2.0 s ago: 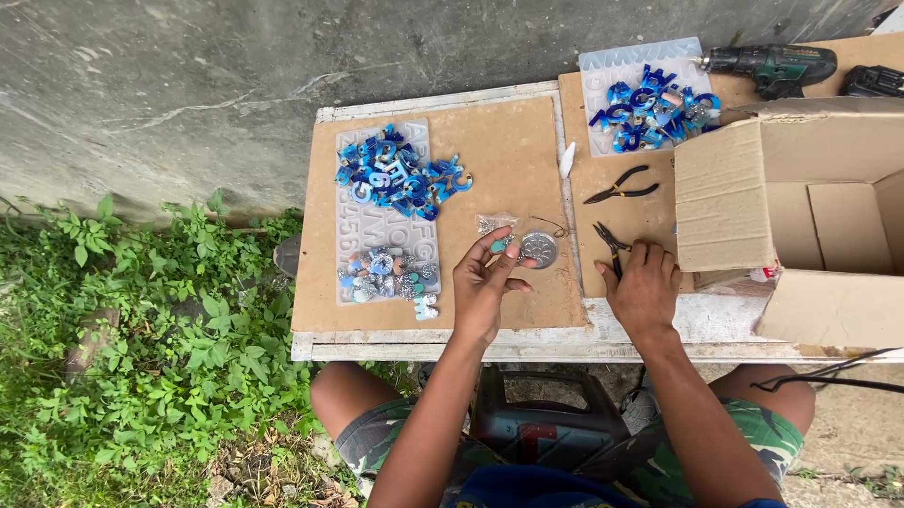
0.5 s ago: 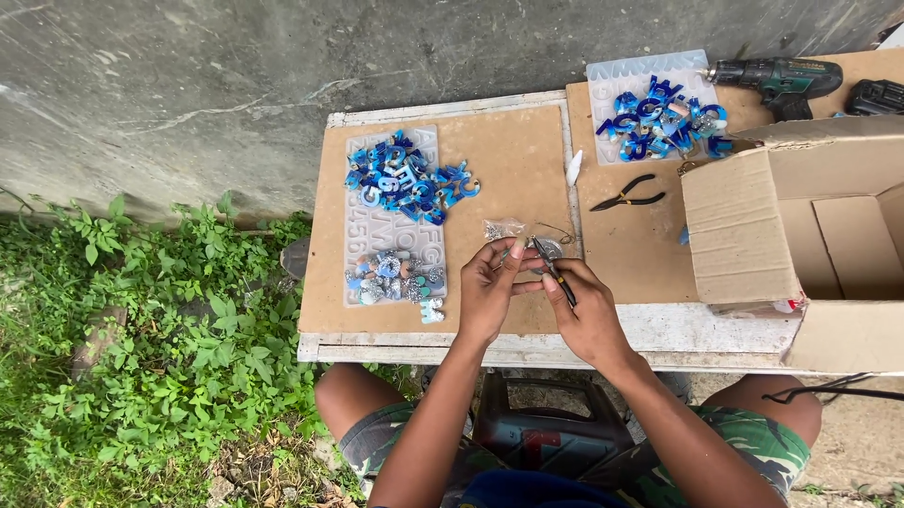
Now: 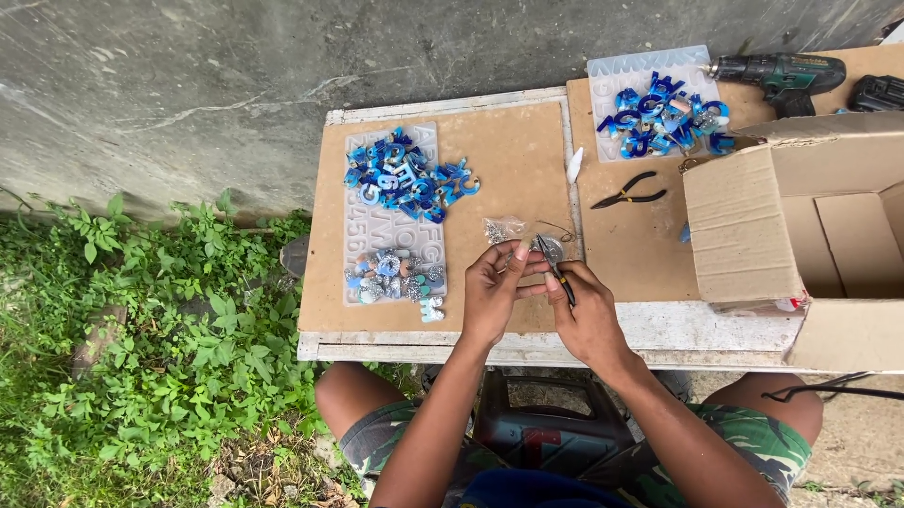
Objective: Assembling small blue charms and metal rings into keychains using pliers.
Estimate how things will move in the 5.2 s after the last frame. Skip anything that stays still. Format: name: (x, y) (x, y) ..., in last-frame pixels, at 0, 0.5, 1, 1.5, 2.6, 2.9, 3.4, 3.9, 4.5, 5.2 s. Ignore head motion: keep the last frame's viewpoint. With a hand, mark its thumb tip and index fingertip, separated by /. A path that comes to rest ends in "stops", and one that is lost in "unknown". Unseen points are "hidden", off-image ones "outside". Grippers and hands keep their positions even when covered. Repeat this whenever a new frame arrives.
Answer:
teal and silver glitter letter charm: (524, 248) (520, 252) (530, 250) (528, 249) (539, 241) (538, 238) (537, 237) (534, 232) (529, 223) (530, 246)
black pliers with yellow trim: (557, 272) (557, 271) (562, 271) (567, 268) (571, 265) (571, 264) (574, 263) (567, 261) (580, 254) (565, 263)
left hand: (525, 249)/(529, 242) (532, 253)/(530, 241) (525, 252)/(523, 234) (494, 235)/(529, 246) (538, 222)/(536, 224) (542, 250)/(549, 222) (525, 223)/(528, 221) (533, 241)/(540, 222) (525, 230)/(521, 208) (524, 240)/(531, 232)
right hand: (549, 274)/(549, 299) (550, 273)/(552, 297) (561, 268)/(557, 297) (563, 268)/(559, 291) (570, 266)/(564, 292) (570, 264)/(563, 292) (570, 262)/(564, 291) (566, 265)/(560, 293) (577, 261)/(560, 285) (559, 272)/(562, 284)

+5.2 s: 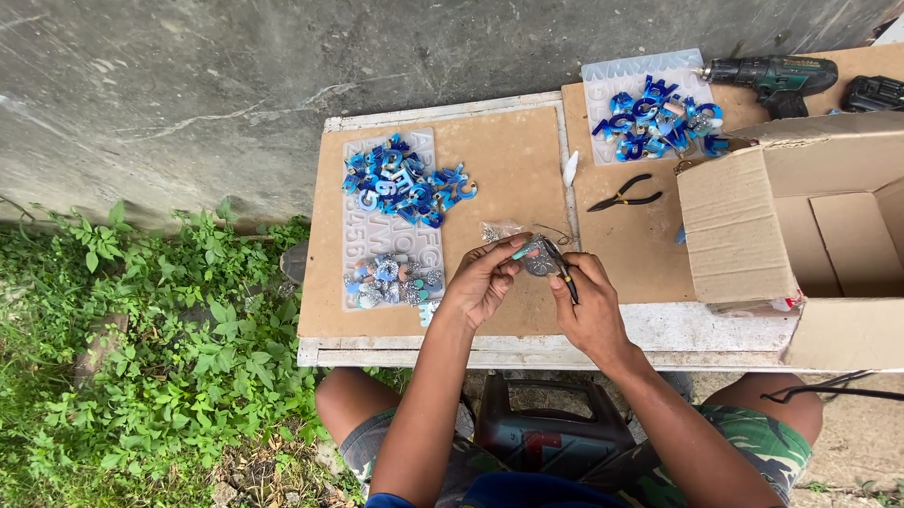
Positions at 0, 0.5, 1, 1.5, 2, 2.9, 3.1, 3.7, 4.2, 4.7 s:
teal and silver glitter letter charm: (525, 250) (523, 251) (526, 252) (525, 237) (535, 244) (533, 243) (533, 246) (521, 229) (522, 249) (525, 257)
left hand: (519, 244)/(526, 236) (519, 244)/(527, 238) (522, 244)/(530, 240) (530, 243)/(522, 227) (534, 233)/(536, 241) (512, 229)/(522, 238) (524, 231)/(532, 255) (522, 238)/(519, 224) (518, 240)/(528, 230) (523, 252)/(535, 248)
right hand: (555, 276)/(558, 288) (554, 276)/(563, 294) (556, 274)/(564, 296) (565, 267)/(567, 298) (573, 259)/(571, 293) (573, 261)/(563, 296) (569, 264)/(562, 298) (569, 261)/(553, 286) (558, 274)/(562, 294) (559, 273)/(562, 293)

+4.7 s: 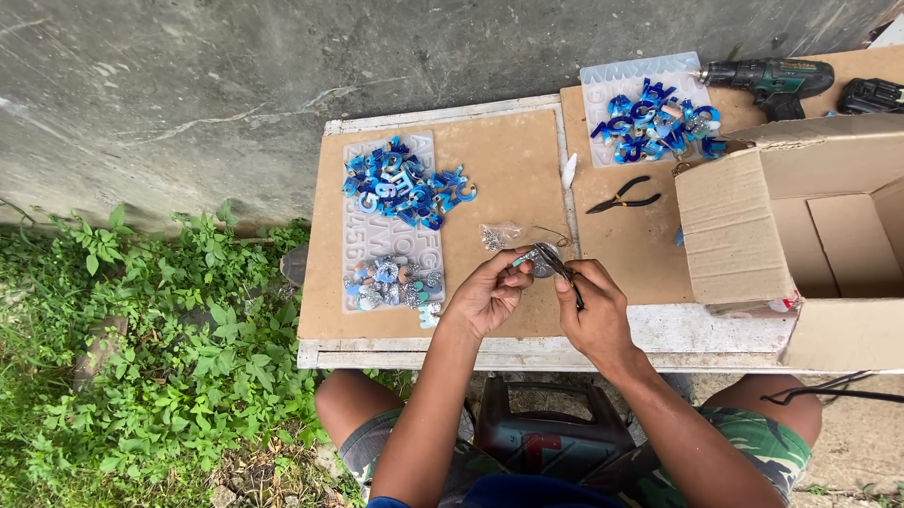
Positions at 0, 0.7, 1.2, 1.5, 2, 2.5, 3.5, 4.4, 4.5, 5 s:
teal and silver glitter letter charm: (524, 258) (528, 243) (531, 252) (528, 248) (536, 245) (535, 249) (535, 251) (525, 238) (529, 244) (524, 260)
black pliers with yellow trim: (564, 272) (567, 264) (568, 265) (565, 264) (564, 262) (568, 262) (567, 265) (572, 256) (585, 252) (569, 267)
left hand: (522, 253)/(534, 249) (533, 249)/(532, 232) (525, 231)/(535, 259) (536, 262)/(533, 250) (521, 252)/(534, 241) (528, 243)/(523, 229) (528, 237)/(541, 261) (535, 250)/(524, 220) (533, 249)/(536, 227) (521, 251)/(535, 245)
right hand: (558, 274)/(561, 294) (572, 261)/(564, 300) (569, 263)/(571, 303) (565, 259)/(569, 303) (567, 262)/(563, 301) (570, 260)/(565, 300) (566, 264)/(569, 307) (579, 257)/(564, 303) (591, 257)/(576, 298) (562, 273)/(573, 292)

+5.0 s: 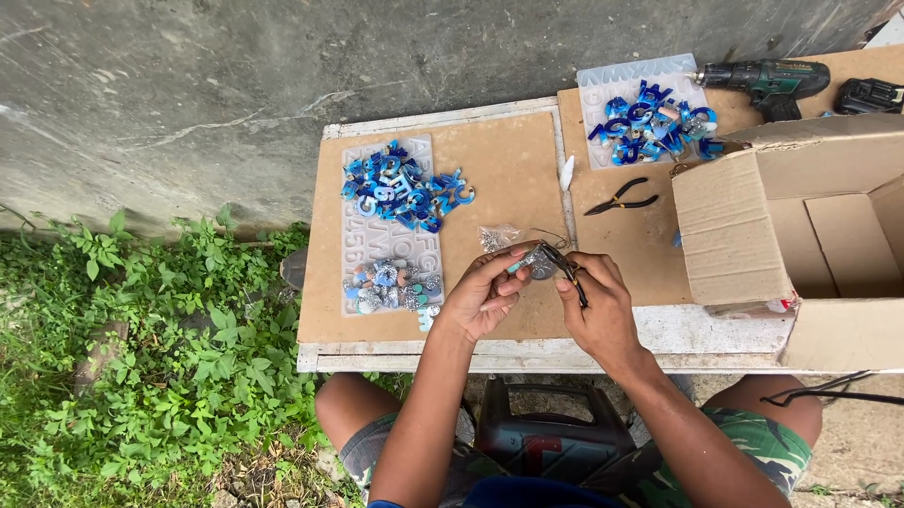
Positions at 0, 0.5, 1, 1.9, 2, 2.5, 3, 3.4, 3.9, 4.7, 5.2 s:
teal and silver glitter letter charm: (521, 262) (518, 273) (533, 257) (537, 248) (537, 251) (525, 260) (524, 261) (536, 250) (532, 250) (487, 264) (490, 265)
black pliers with yellow trim: (566, 270) (565, 277) (572, 273) (582, 257) (583, 259) (557, 268) (560, 269) (585, 256) (620, 252) (631, 257) (631, 257)
left hand: (518, 253)/(532, 248) (519, 263)/(538, 254) (536, 262)/(545, 248) (546, 260)/(540, 244) (546, 262)/(539, 249) (525, 263)/(525, 257) (525, 263)/(527, 259) (545, 260)/(536, 240) (542, 262)/(535, 243) (489, 266)/(490, 262) (492, 267)/(492, 263)
right hand: (559, 275)/(570, 294) (558, 291)/(575, 300) (571, 279)/(575, 299) (587, 256)/(579, 299) (579, 261)/(580, 300) (550, 278)/(568, 304) (559, 276)/(570, 304) (588, 268)/(586, 297) (600, 264)/(616, 287) (568, 244)/(573, 237) (558, 230)/(562, 226)

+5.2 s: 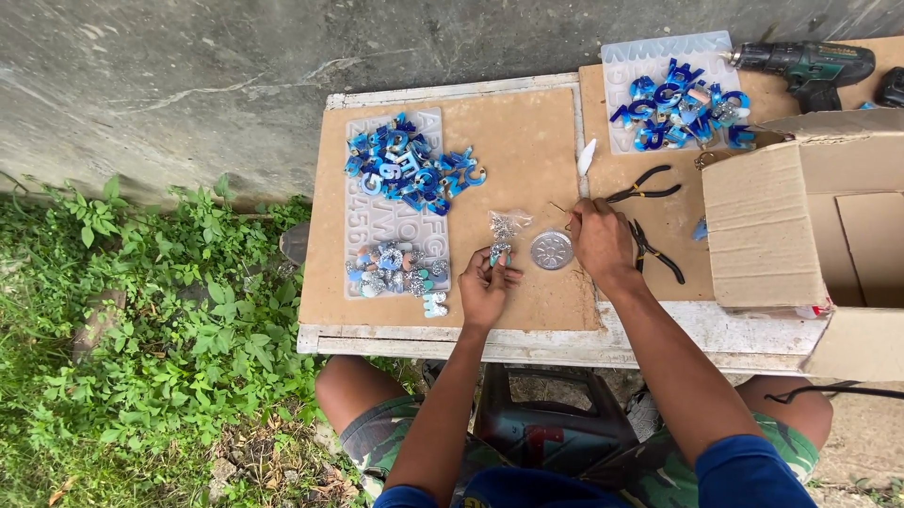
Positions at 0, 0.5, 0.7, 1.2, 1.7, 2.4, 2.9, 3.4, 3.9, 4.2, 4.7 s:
teal and silver glitter letter charm: (500, 254) (500, 254) (500, 255) (499, 256) (502, 257) (506, 259) (532, 264) (563, 283) stops
thin bent metal wire: (565, 212) (562, 218) (572, 211) (580, 250) (582, 256) (575, 257) (578, 255) (610, 285) stops
left hand: (502, 256)/(502, 251) (504, 257)/(504, 252) (504, 258)/(503, 253) (503, 258)/(504, 252) (504, 259)/(505, 252) (506, 261)/(510, 254) (522, 261)/(525, 248) (549, 280)/(555, 265) stops
right hand: (572, 219)/(577, 215) (567, 219)/(572, 215) (583, 207)/(578, 202) (585, 251)/(583, 242) (586, 252)/(587, 252) (578, 253)/(581, 258) (592, 244)/(581, 248) (621, 275)/(612, 272) stops

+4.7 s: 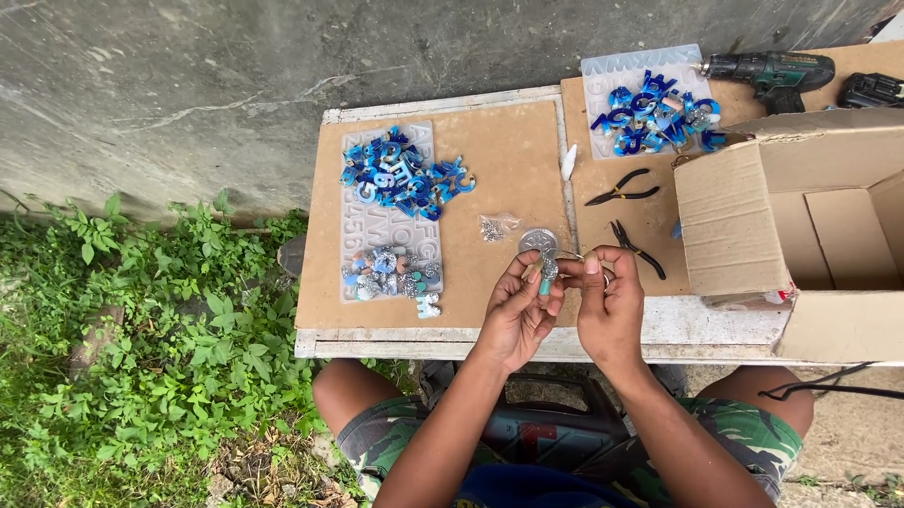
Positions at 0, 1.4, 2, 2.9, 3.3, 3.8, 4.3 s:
teal and silver glitter letter charm: (548, 275) (529, 259) (537, 260) (536, 259) (536, 261) (519, 253) (536, 262)
left hand: (533, 272)/(539, 260) (530, 264)/(523, 265) (535, 264)/(532, 267) (534, 263)/(531, 268) (533, 265)/(532, 268) (513, 252)/(518, 242) (525, 262)/(534, 255)

